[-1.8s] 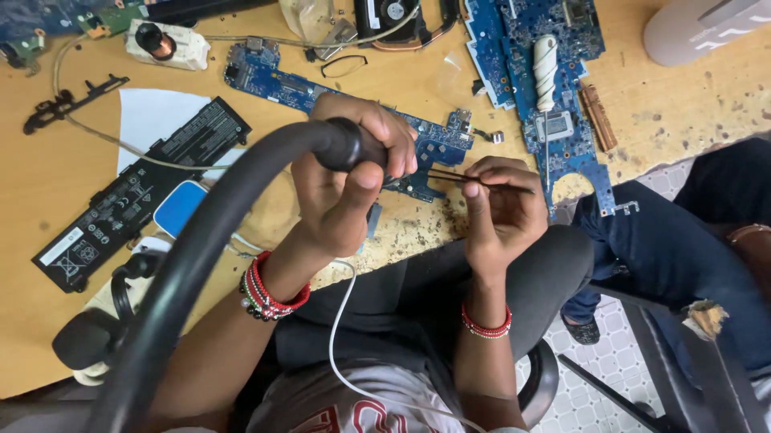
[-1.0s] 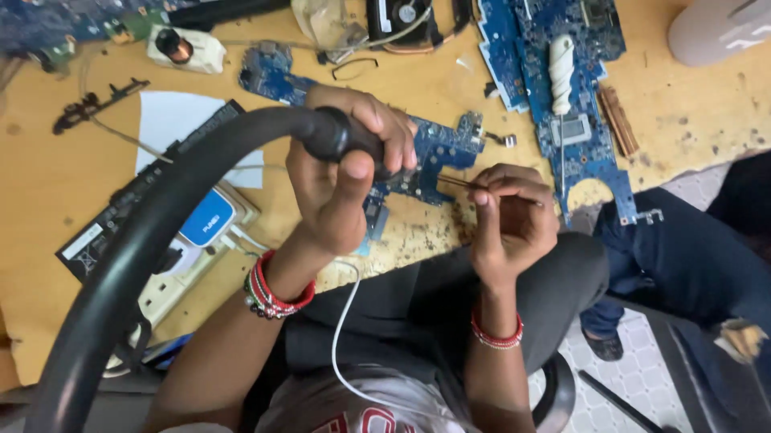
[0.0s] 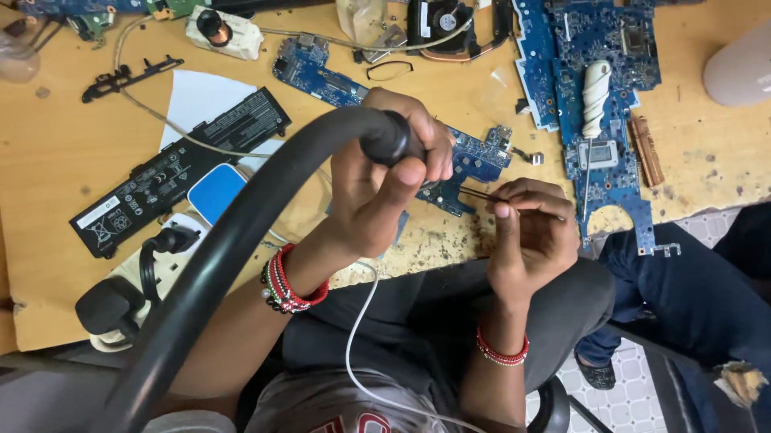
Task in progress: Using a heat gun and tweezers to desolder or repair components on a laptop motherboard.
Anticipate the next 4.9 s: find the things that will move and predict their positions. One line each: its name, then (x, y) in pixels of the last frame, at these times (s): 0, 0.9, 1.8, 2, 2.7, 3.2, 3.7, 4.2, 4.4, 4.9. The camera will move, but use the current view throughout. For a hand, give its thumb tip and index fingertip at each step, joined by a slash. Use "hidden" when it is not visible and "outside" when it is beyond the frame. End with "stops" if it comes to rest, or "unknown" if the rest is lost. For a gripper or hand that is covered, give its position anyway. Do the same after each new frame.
black heat gun with hose: (392, 138) (392, 139) (388, 146) (383, 151) stops
left hand: (417, 169)/(429, 141) (417, 169)/(430, 143) (415, 176)/(426, 144) (411, 180)/(421, 148) (409, 187)/(421, 152) (406, 190)/(418, 154) (406, 188)/(417, 153) (409, 185)/(416, 151) stops

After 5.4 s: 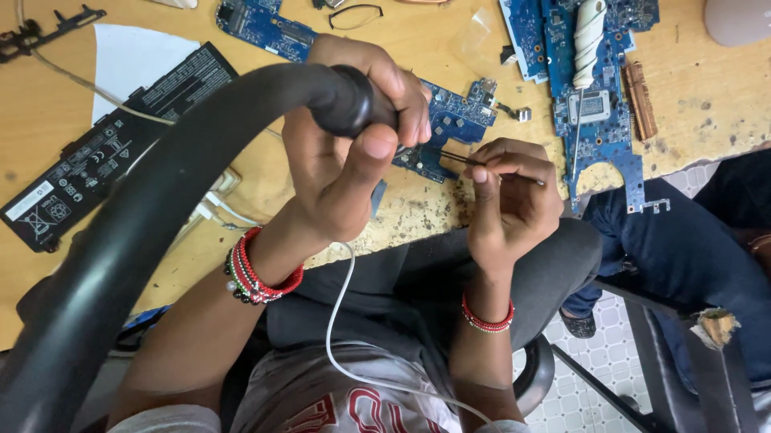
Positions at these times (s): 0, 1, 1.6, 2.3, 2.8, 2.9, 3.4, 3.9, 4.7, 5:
black heat gun with hose: (349, 102) (354, 100) (355, 97) (355, 98) (359, 99) (357, 99) (358, 103) stops
left hand: (385, 137)/(392, 92) (393, 135)/(400, 95) (391, 132)/(399, 93) (393, 130)/(398, 89) (395, 133)/(402, 94) (394, 133)/(399, 93) (397, 138)/(401, 95) stops

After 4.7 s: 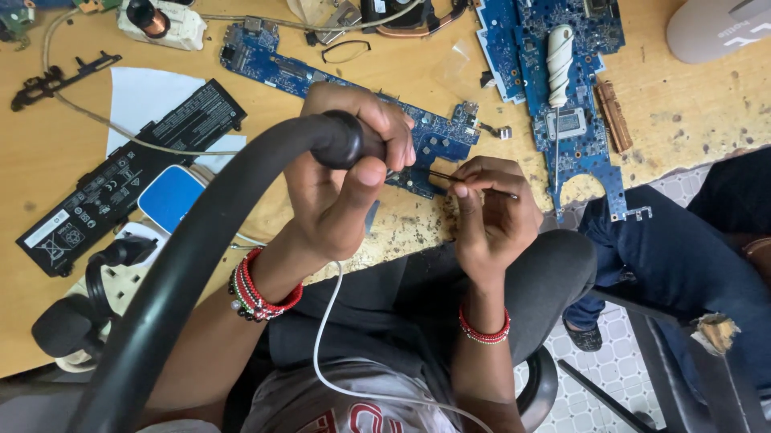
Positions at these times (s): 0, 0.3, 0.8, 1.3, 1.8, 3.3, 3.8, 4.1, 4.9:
black heat gun with hose: (343, 141) (342, 136) (338, 138) (335, 139) (334, 137) (330, 129) (328, 127) (334, 133) (336, 132)
left hand: (375, 168)/(382, 132) (374, 163)/(382, 128) (373, 166)/(378, 128) (368, 168)/(377, 129) (369, 164)/(375, 129) (364, 153)/(368, 122) (361, 153)/(366, 119) (366, 159)/(375, 124) (369, 157)/(376, 124)

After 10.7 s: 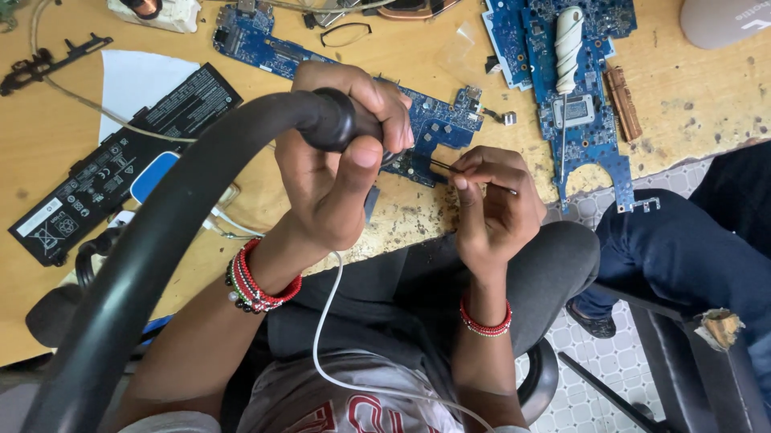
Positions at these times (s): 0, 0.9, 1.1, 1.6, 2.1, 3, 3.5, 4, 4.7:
black heat gun with hose: (333, 120) (333, 120) (332, 121) (333, 119) (333, 119) (325, 123) (328, 133) (335, 127) (343, 137)
black tweezers: (460, 173) (461, 174) (461, 174) (460, 172) (462, 174) (473, 173) (495, 186) stops
left hand: (371, 148)/(375, 111) (369, 148)/(374, 111) (370, 148)/(375, 111) (371, 149)/(375, 110) (368, 146)/(376, 113) (359, 156)/(367, 116) (365, 164)/(372, 124) (371, 158)/(379, 122) (379, 170)/(390, 137)
right hand: (464, 172)/(469, 179) (464, 172)/(470, 179) (463, 172)/(468, 180) (463, 172)/(469, 180) (463, 173)/(469, 180) (477, 175)/(481, 180) (509, 187)/(515, 192) (514, 184)/(512, 181) (508, 187)/(503, 183)

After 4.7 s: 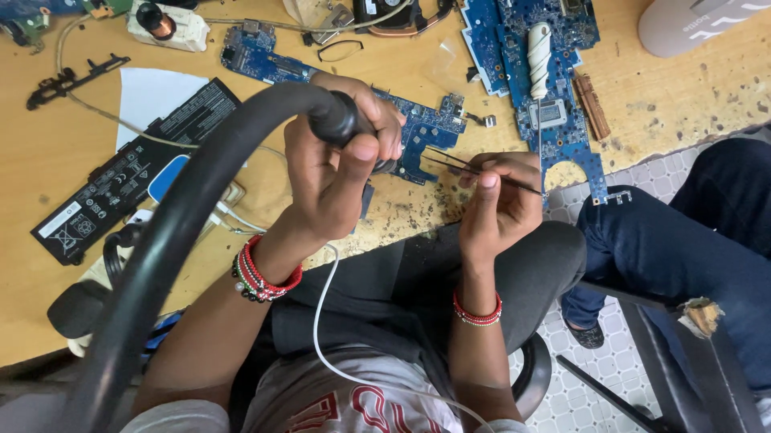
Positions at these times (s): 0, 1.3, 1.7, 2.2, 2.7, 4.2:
black heat gun with hose: (339, 119) (337, 120) (339, 121) (337, 120) (334, 116) (314, 102)
black tweezers: (481, 171) (456, 166) (451, 165) (451, 165) (446, 167) (441, 166)
left hand: (369, 144)/(379, 121) (368, 141)/(375, 114) (372, 140)/(375, 113) (372, 139)/(373, 111) (368, 137)/(373, 107) (347, 119)/(355, 94)
right hand: (492, 173)/(489, 172) (460, 165)/(474, 168) (452, 165)/(467, 169) (453, 167)/(466, 169) (446, 167)/(459, 170) (444, 168)/(455, 172)

